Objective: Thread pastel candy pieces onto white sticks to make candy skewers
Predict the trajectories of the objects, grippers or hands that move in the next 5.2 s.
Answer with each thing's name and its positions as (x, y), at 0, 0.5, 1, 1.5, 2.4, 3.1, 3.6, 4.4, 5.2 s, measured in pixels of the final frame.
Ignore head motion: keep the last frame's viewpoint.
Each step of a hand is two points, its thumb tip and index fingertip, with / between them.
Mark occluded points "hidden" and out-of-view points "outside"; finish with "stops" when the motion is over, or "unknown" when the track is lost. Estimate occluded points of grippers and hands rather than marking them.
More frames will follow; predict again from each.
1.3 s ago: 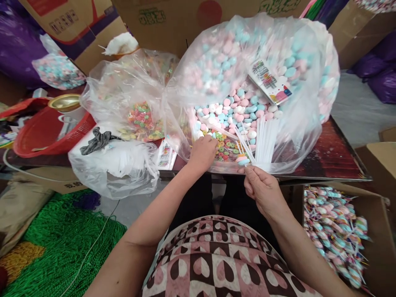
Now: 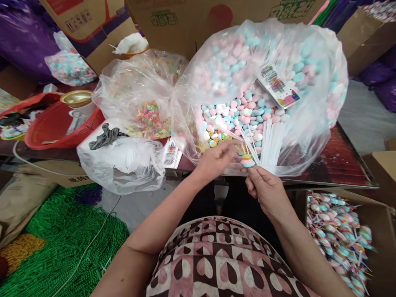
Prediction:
candy skewer on white stick: (248, 163) (245, 165) (240, 151) (218, 141) (242, 130) (239, 145) (240, 149) (240, 172) (242, 170)
blue and white macaron candy: hidden hidden hidden hidden (218, 140) (234, 153) (233, 157) (230, 148) (235, 151)
left hand: (233, 149)/(240, 145) (215, 139)/(217, 140) (208, 142)/(211, 144) (209, 148)/(212, 147) (220, 139)/(222, 137) (235, 153)/(234, 147) (237, 158)/(238, 151) (231, 145)/(229, 143) (237, 153)/(240, 147)
right hand: (247, 167)/(243, 174) (245, 170)/(240, 177) (235, 157)/(235, 164) (221, 148)/(219, 150) (231, 142)/(232, 145) (232, 154)/(232, 161) (233, 159)/(234, 168) (240, 178)/(231, 182) (240, 175)/(237, 187)

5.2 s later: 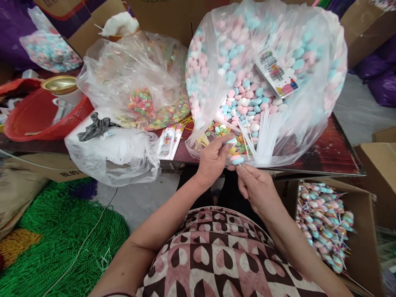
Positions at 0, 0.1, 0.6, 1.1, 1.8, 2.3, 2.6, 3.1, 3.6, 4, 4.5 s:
candy skewer on white stick: (238, 160) (237, 159) (236, 155) (230, 161) (253, 152) (253, 158) (252, 158) (250, 158) (241, 121) (239, 123) (247, 127)
blue and white macaron candy: (231, 141) (235, 143) (232, 142) (227, 149) (251, 142) (251, 146) (250, 146) (248, 146) (241, 109) (239, 111) (247, 117)
blue and white macaron candy: hidden hidden hidden hidden hidden hidden (214, 126) (223, 128) (231, 135) (229, 137) (229, 139)
left hand: (233, 143)/(236, 137) (236, 145)/(240, 139) (236, 139)/(227, 123) (233, 132)/(235, 139) (230, 126)/(237, 126) (210, 134)/(215, 135) (215, 127)/(218, 127) (222, 129)/(222, 131) (232, 132)/(231, 136) (229, 134)/(231, 131) (234, 137)/(236, 136)
right hand: (236, 164)/(233, 176) (235, 163)/(237, 179) (242, 165)/(237, 172) (235, 171)/(227, 175) (252, 161)/(245, 167) (255, 165)/(248, 170) (254, 165)/(246, 171) (252, 165)/(245, 170) (238, 131)/(234, 129) (233, 133)/(235, 137) (246, 137)/(238, 140)

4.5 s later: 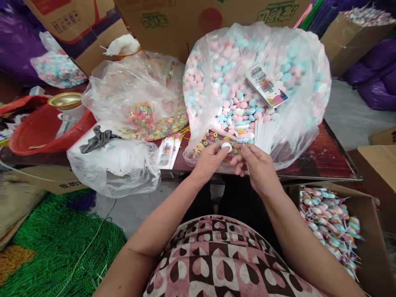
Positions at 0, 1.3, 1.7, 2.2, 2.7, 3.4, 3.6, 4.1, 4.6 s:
candy skewer on white stick: (243, 137) (260, 164) (251, 164) (249, 165) (244, 168) (244, 168) (241, 169) (253, 161) (251, 166)
blue and white macaron candy: (241, 127) (254, 154) (246, 154) (244, 155) (237, 156) (237, 159) (235, 158) (250, 150) (246, 155)
blue and white macaron candy: (226, 148) (214, 137) hidden hidden hidden hidden hidden hidden hidden
left hand: (230, 146)/(233, 145) (215, 135)/(217, 133) (220, 134)/(220, 137) (228, 143)/(229, 144) (233, 143)/(230, 144) (232, 147)/(233, 145) (231, 147)/(231, 145) (223, 143)/(228, 138) (220, 149)/(220, 152)
right hand: (241, 146)/(235, 149) (260, 173)/(250, 174) (255, 171)/(246, 174) (251, 172)/(243, 175) (246, 174)/(238, 177) (246, 175)/(237, 178) (243, 176)/(235, 179) (254, 169)/(247, 173) (251, 173)/(243, 176)

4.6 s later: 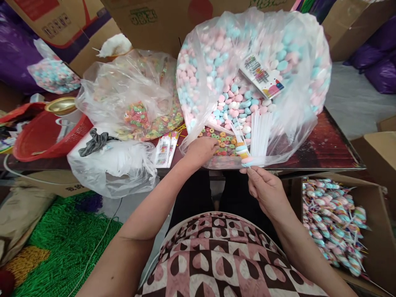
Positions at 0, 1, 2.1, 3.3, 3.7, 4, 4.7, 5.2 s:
candy skewer on white stick: (246, 161) (236, 164) (247, 158) (243, 163) (243, 163) (246, 161) (235, 167) (235, 167)
blue and white macaron candy: (241, 149) (230, 153) (245, 147) (237, 153) (236, 152) (241, 151) (229, 157) (229, 157)
left hand: (216, 145)/(216, 148) (223, 137)/(222, 138) (226, 151)/(229, 152) (221, 144)/(222, 145) (220, 141)/(220, 143) (220, 148)/(223, 148) (220, 142)/(217, 144) (223, 150)/(226, 148)
right hand: (247, 168)/(240, 171) (238, 170)/(231, 175) (250, 168)/(245, 170) (244, 171)/(237, 174) (245, 171)/(238, 173) (248, 168)/(241, 170) (237, 173)/(231, 177) (237, 174)/(230, 178)

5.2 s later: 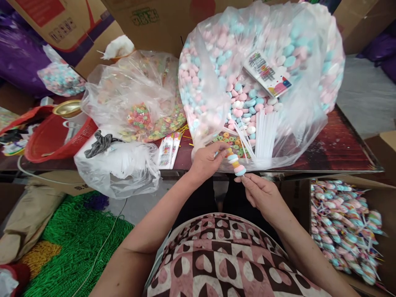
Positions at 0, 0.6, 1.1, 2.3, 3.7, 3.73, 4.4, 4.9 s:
candy skewer on white stick: (239, 169) (242, 165) (240, 173) (243, 172) (246, 167) (247, 167) (363, 136) (325, 141)
blue and white macaron candy: (233, 158) (236, 154) (232, 162) (236, 162) (240, 157) (240, 157) (357, 125) (323, 132)
blue and white macaron candy: hidden (218, 150) (222, 146) (228, 147) (235, 147) (234, 146) (356, 112) (322, 123)
clear plastic bag of pastel candies: (260, 85) (260, 85) (260, 85) (260, 85) (260, 85) (260, 85) (260, 85) (251, 88)
left hand: (227, 151)/(230, 149) (220, 133)/(226, 138) (223, 142)/(227, 136) (229, 148)/(235, 140) (232, 141)/(237, 139) (231, 141)/(237, 139) (228, 139)/(229, 131) (216, 137)/(206, 122)
right hand: (241, 176)/(234, 180) (245, 172)/(237, 175) (244, 179)/(236, 184) (245, 179)/(239, 185) (249, 175)/(246, 179) (249, 175)/(245, 178) (360, 152)/(341, 154) (291, 146)/(282, 140)

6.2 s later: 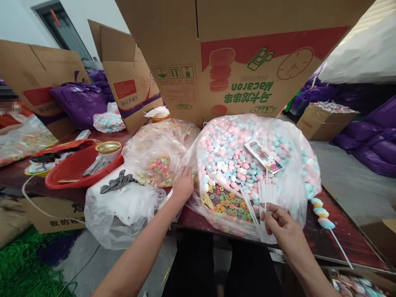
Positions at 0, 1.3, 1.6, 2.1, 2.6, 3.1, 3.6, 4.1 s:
white stick: (265, 198) (271, 215) (274, 222) (252, 212) (220, 188) (220, 187) (234, 196) (240, 203)
blue and white macaron candy: hidden hidden hidden hidden (201, 187) (203, 192) (223, 200) (228, 206)
clear plastic bag of pastel candies: (251, 173) (261, 170) (258, 165) stops
left hand: (192, 173)/(192, 166) (202, 179)/(203, 167) (210, 182)/(211, 180) (216, 191)/(220, 187) (204, 185)/(204, 181) (205, 191)/(206, 187) (221, 197)/(224, 191) (225, 205)/(230, 197)
right hand: (260, 209)/(261, 206) (266, 217)/(265, 214) (268, 224)/(268, 223) (257, 226)/(252, 226) (217, 189)/(215, 193) (218, 191)/(219, 195) (228, 198)/(229, 202) (230, 205)/(232, 204)

